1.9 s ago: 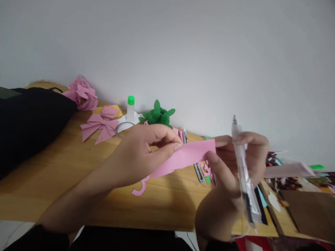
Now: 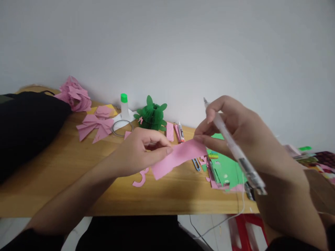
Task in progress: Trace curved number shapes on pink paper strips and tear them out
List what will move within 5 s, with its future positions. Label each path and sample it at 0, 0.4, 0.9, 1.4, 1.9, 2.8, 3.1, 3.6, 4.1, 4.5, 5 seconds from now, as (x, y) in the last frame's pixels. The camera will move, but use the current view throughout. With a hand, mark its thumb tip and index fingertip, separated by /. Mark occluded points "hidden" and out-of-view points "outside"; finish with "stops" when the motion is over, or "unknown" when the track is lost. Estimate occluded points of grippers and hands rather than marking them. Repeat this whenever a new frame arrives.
folded pink paper strip: (179, 155) (197, 161) (184, 175) (173, 171) (174, 167) (171, 181) (169, 162) (162, 167) stops
clear plastic pen: (233, 146) (243, 152) (202, 156) (197, 178) (190, 188) (196, 185) (184, 184) (173, 191) (169, 191) (176, 195) (173, 188)
pink 3-shaped paper cutout: (141, 178) (141, 178) (141, 178) (141, 178) (141, 178) (141, 178) (141, 178) (143, 173) (140, 198) (157, 169) (159, 167)
left hand: (171, 150)/(169, 160) (156, 169)/(153, 178) (179, 185)/(172, 189) (167, 165)/(167, 159) (174, 162)/(166, 168) (175, 175)/(174, 175) (152, 158)/(151, 154) (134, 190)/(134, 186) (131, 210)/(138, 212) (151, 178)/(155, 180) (157, 186)/(159, 175)
right hand: (194, 142)/(208, 125) (207, 155)/(218, 139) (188, 162)/(192, 148) (183, 179)/(191, 170) (181, 173)/(190, 173) (185, 179)/(190, 177) (176, 174)/(183, 173) (169, 180)/(174, 181) (164, 183)/(164, 175) (171, 184)/(171, 177) (168, 178)/(167, 171)

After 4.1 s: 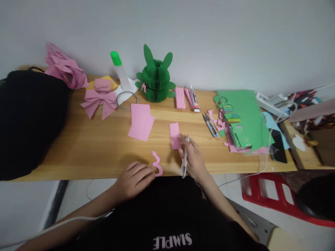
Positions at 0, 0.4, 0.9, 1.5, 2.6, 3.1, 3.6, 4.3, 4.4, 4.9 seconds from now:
clear plastic pen: (185, 157) (193, 160) (189, 154) (189, 147) (189, 146) stops
pink 3-shaped paper cutout: (158, 164) (171, 138) (174, 134) stops
left hand: (151, 173)/(158, 174) (165, 146)/(170, 148) (172, 153)/(174, 144) (170, 160)/(176, 145) (168, 151)/(173, 138) stops
right hand: (180, 150)/(178, 143) (187, 151)/(186, 144) (183, 145)/(182, 139) (183, 142)/(179, 135) stops

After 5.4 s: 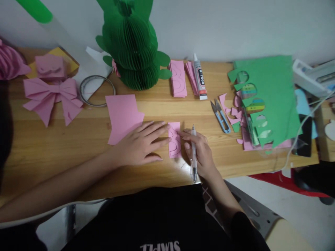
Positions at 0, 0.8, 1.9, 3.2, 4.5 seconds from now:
right hand: (185, 145)/(182, 138) (185, 145)/(182, 138) (184, 148)/(178, 140) (177, 149)/(179, 133) (177, 148)/(178, 135)

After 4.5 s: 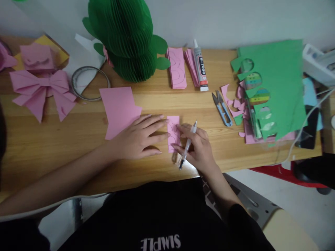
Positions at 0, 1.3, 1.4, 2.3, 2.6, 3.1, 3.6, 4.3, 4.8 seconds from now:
clear plastic pen: (188, 145) (186, 146) (185, 146) (184, 146) (187, 146) (199, 139) (199, 140) (196, 125) (197, 121)
left hand: (161, 150)/(168, 136) (164, 150)/(167, 138) (165, 149)/(167, 138) (172, 148)/(173, 133) (173, 151)/(171, 138) (173, 148)/(169, 138) stops
right hand: (176, 143)/(178, 129) (177, 144)/(176, 136) (177, 144)/(175, 136) (178, 145)/(173, 134) (178, 143)/(174, 130) (183, 132)/(179, 127) (182, 132)/(179, 128) (178, 123)/(173, 119) (177, 121)/(173, 118)

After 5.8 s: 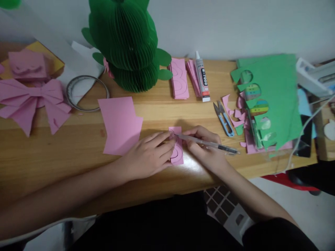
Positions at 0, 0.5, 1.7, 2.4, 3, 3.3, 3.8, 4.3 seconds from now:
clear plastic pen: (207, 144) (209, 145) (210, 159) (211, 153) (212, 170) (192, 183) stops
left hand: (175, 159)/(174, 145) (170, 153)/(173, 146) (171, 154)/(173, 146) (170, 153)/(174, 144) (170, 153)/(175, 144) (172, 154)/(175, 148) (166, 158)/(170, 149) (163, 156)/(169, 149)
right hand: (186, 140)/(183, 139) (188, 142)/(184, 140) (188, 153)/(183, 150) (191, 147)/(186, 145) (193, 153)/(187, 145) (181, 169)/(178, 157) (180, 168)/(176, 159) (182, 165)/(176, 157)

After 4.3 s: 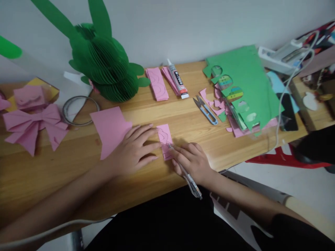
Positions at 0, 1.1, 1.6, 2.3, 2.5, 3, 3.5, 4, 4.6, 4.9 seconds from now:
clear plastic pen: (185, 172) (185, 171) (185, 160) (187, 147) (187, 144) (192, 143) (192, 145) (192, 145) (185, 142) (184, 141)
right hand: (174, 158)/(168, 151) (174, 153)/(167, 149) (169, 148)/(161, 146) (169, 144)/(162, 142) (169, 142)/(163, 142) (173, 140)/(168, 139) (172, 141)/(168, 140) (171, 141)/(167, 139) (168, 138)/(163, 136) (167, 138)/(161, 135)

